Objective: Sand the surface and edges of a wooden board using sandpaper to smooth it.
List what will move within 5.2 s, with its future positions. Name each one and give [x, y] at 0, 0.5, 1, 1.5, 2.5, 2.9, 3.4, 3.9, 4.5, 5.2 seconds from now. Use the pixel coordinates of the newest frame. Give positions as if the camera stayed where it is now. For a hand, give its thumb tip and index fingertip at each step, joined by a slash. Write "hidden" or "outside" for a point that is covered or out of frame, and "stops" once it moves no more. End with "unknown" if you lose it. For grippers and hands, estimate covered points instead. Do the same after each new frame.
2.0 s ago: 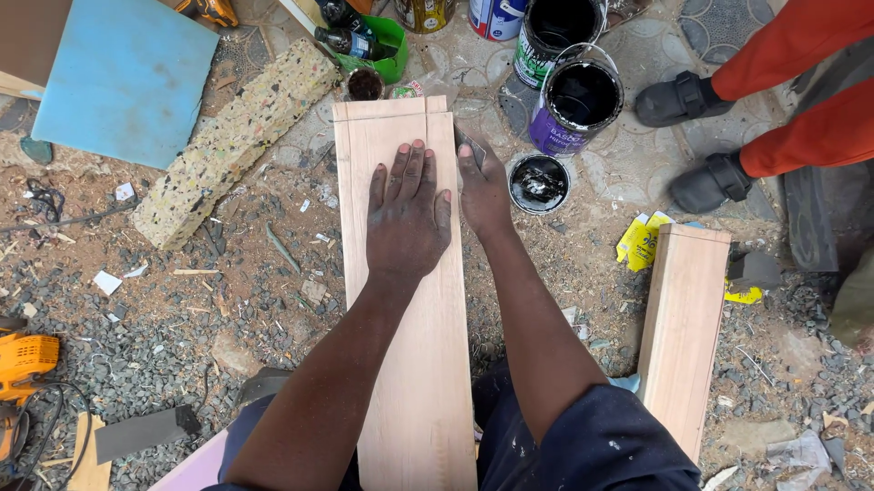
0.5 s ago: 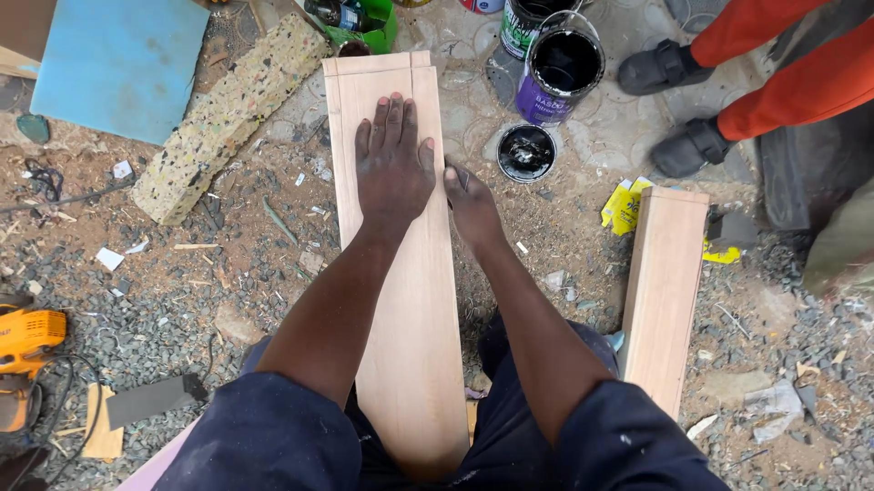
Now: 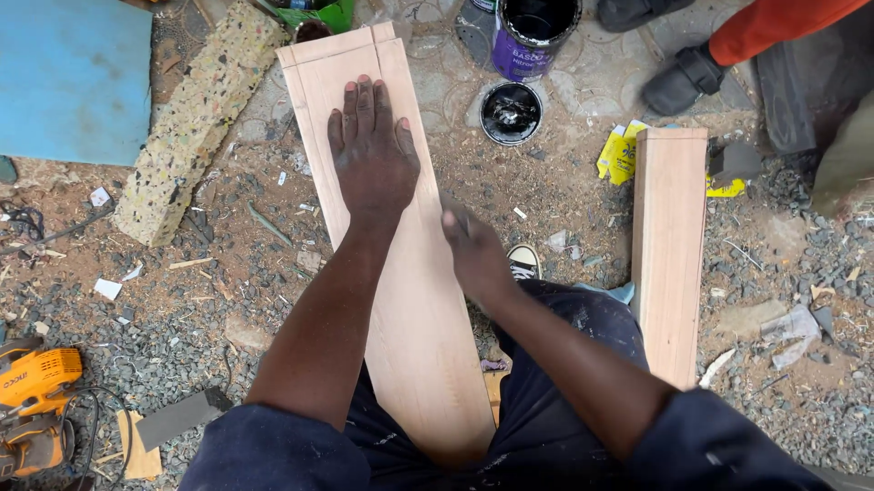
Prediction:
dark sandpaper sheet: [452, 213] [457, 245] [464, 246] [463, 200] [465, 255] [444, 154] [441, 159] [461, 142] [463, 144] [455, 150]
left hand: [399, 124]/[376, 85] [400, 126]/[378, 88] [402, 126]/[379, 89] [405, 128]/[382, 89] [403, 127]/[382, 88] [402, 125]/[382, 91] [436, 178]/[394, 121] [448, 240]/[436, 226] [476, 301]/[452, 307] [431, 218]/[425, 176]
right hand: [445, 214]/[443, 194] [452, 247]/[450, 230] [470, 228]/[456, 229] [472, 175]/[477, 191] [447, 249]/[454, 219] [444, 145]/[426, 160] [450, 123]/[437, 144] [496, 104]/[484, 120] [493, 109]/[482, 122] [460, 135]/[451, 131]

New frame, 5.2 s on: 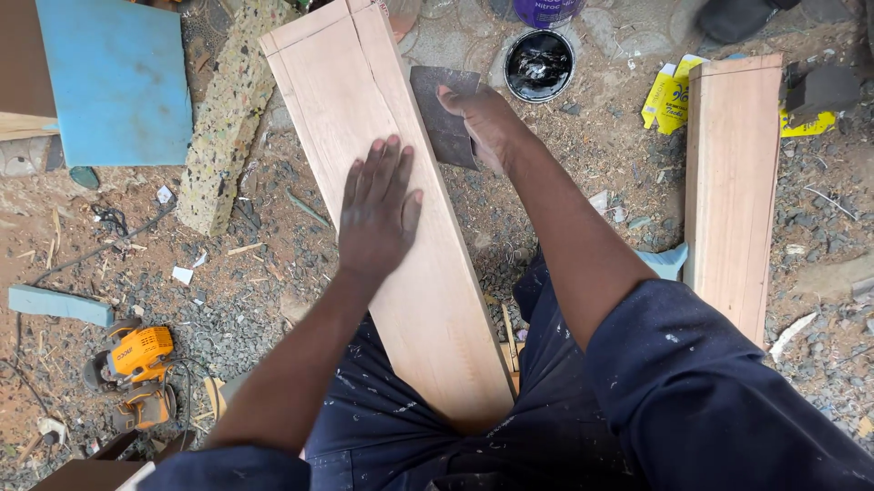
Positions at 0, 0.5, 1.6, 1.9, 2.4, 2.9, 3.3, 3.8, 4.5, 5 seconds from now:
dark sandpaper sheet: [442, 116] [491, 238] [462, 172] [464, 204] [467, 200] [451, 169] [446, 160] [468, 236] [464, 171] [462, 120]
left hand: [418, 191]/[406, 147] [439, 199]/[413, 162] [429, 206]/[400, 166] [429, 209]/[400, 171] stops
right hand: [441, 99]/[439, 95] [472, 195]/[486, 197] [444, 170]/[456, 170] [445, 208]/[465, 205] [450, 189]/[459, 217] [434, 169]/[448, 171] [424, 162]/[437, 158] [441, 238]/[459, 219] [455, 141]/[456, 149] [462, 148]/[462, 142]

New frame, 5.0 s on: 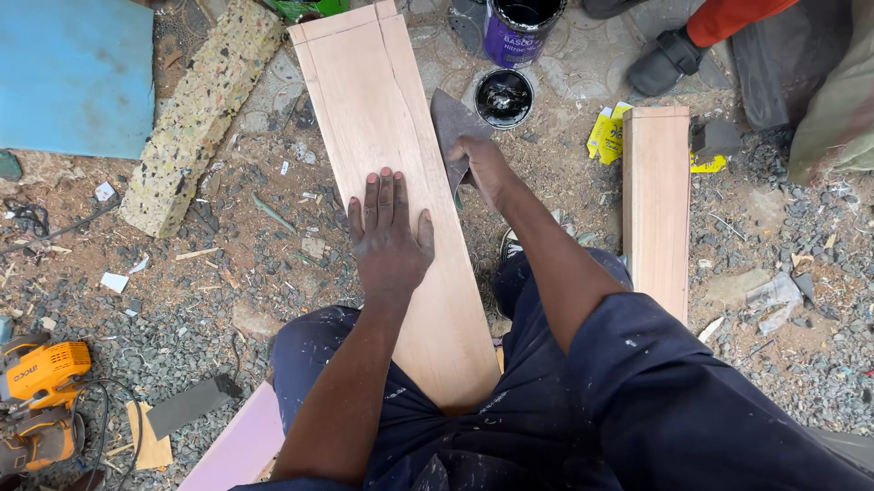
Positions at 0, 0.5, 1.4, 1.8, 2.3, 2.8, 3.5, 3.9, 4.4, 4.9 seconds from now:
dark sandpaper sheet: [455, 132] [452, 160] [464, 228] [456, 198] [443, 142] [452, 153] [471, 242] [439, 129] [440, 133] [447, 153]
right hand: [455, 157]/[452, 153] [435, 163]/[434, 176] [445, 213]/[448, 220] [451, 191]/[448, 197] [446, 136]/[447, 137] [453, 144]/[432, 170] [442, 237]/[452, 221] [421, 126]/[421, 135] [442, 127]/[438, 139] [447, 101]/[454, 121]

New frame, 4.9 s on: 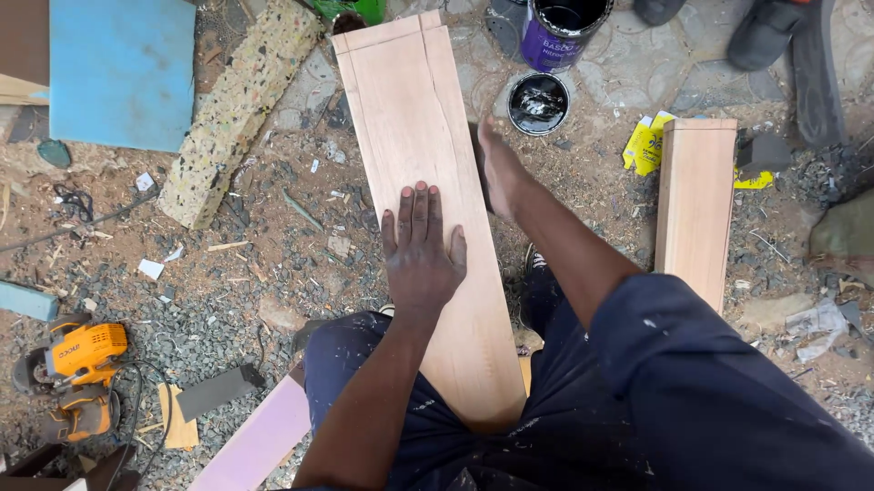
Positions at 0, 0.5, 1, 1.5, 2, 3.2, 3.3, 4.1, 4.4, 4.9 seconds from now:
wide pale wooden board: [434, 225] [434, 225] [436, 228] [440, 228] [444, 235] [443, 240] [444, 240] [435, 214] [435, 223] [431, 231]
dark sandpaper sheet: [479, 161] [485, 153] [496, 237] [507, 255] [504, 237] [511, 274] [498, 206] [526, 134] [529, 140] [512, 139]
left hand: [456, 228]/[434, 188] [457, 227]/[435, 187] [460, 225]/[436, 186] [464, 225]/[440, 186] [465, 224]/[441, 185] [462, 228]/[439, 191] [461, 229]/[438, 193] [525, 295]/[498, 289] [503, 215]/[478, 208] [517, 312]/[494, 309]
right hand: [485, 109]/[488, 128] [494, 111]/[468, 125] [478, 230]/[477, 238] [493, 249]/[498, 247] [488, 228]/[498, 227] [495, 268]/[503, 262] [475, 203]/[485, 197] [562, 104]/[552, 121] [551, 113]/[534, 133] [535, 112]/[525, 118]

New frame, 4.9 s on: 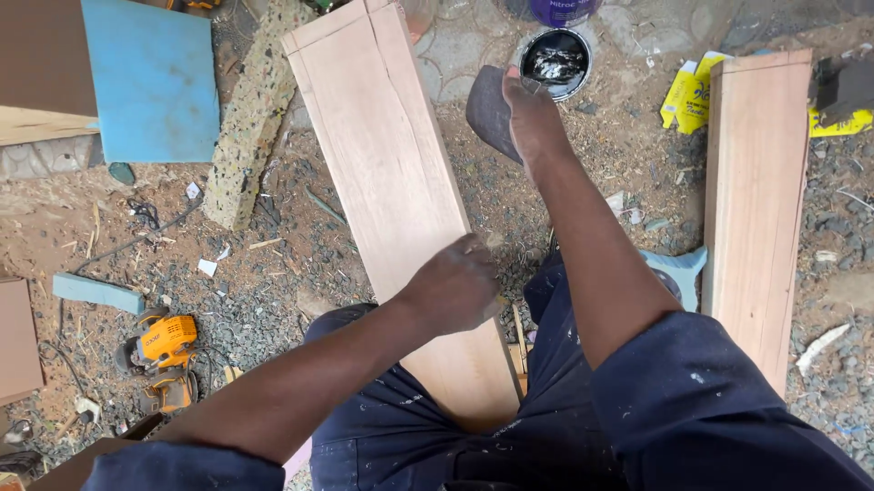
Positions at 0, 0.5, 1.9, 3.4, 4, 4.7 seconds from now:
dark sandpaper sheet: [492, 112] [485, 112] [470, 124] stops
left hand: [498, 299]/[478, 295] [454, 137]/[448, 111] [439, 113]/[388, 51] [423, 83]/[390, 7] [442, 60]/[433, 62] [427, 58]/outside
right hand: [508, 80]/[509, 86] [503, 64]/[513, 82] [482, 78]/[498, 95] [477, 85]/[463, 110] [477, 84]/[465, 110] [477, 84]/[460, 116]

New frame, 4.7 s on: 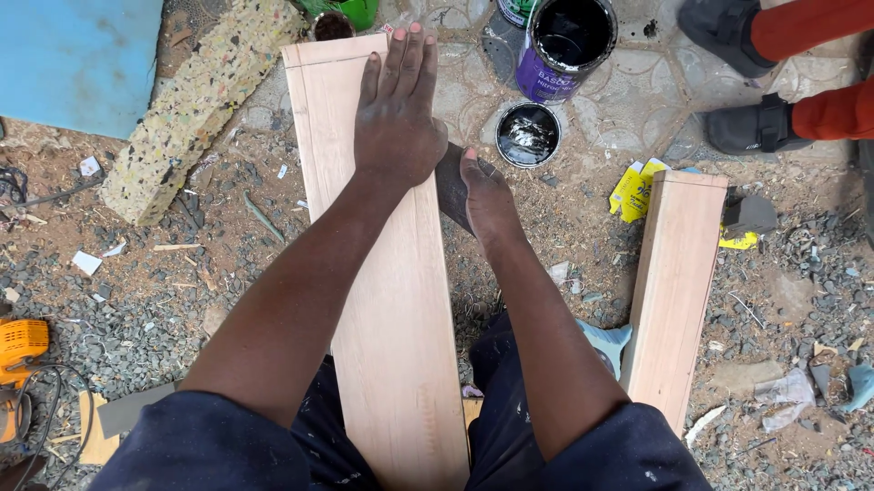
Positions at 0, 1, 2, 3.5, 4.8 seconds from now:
dark sandpaper sheet: [453, 184] [448, 167] [444, 101] [443, 84] [435, 120]
left hand: [424, 116]/[429, 41] [419, 172]/[372, 127] [417, 170]/[373, 127] [415, 173]/[378, 132] [408, 168]/[369, 128]
right hand: [471, 153]/[447, 177] [443, 162]/[436, 130] [427, 100]/[437, 81] [414, 84]/[437, 57] [405, 120]/[418, 84]

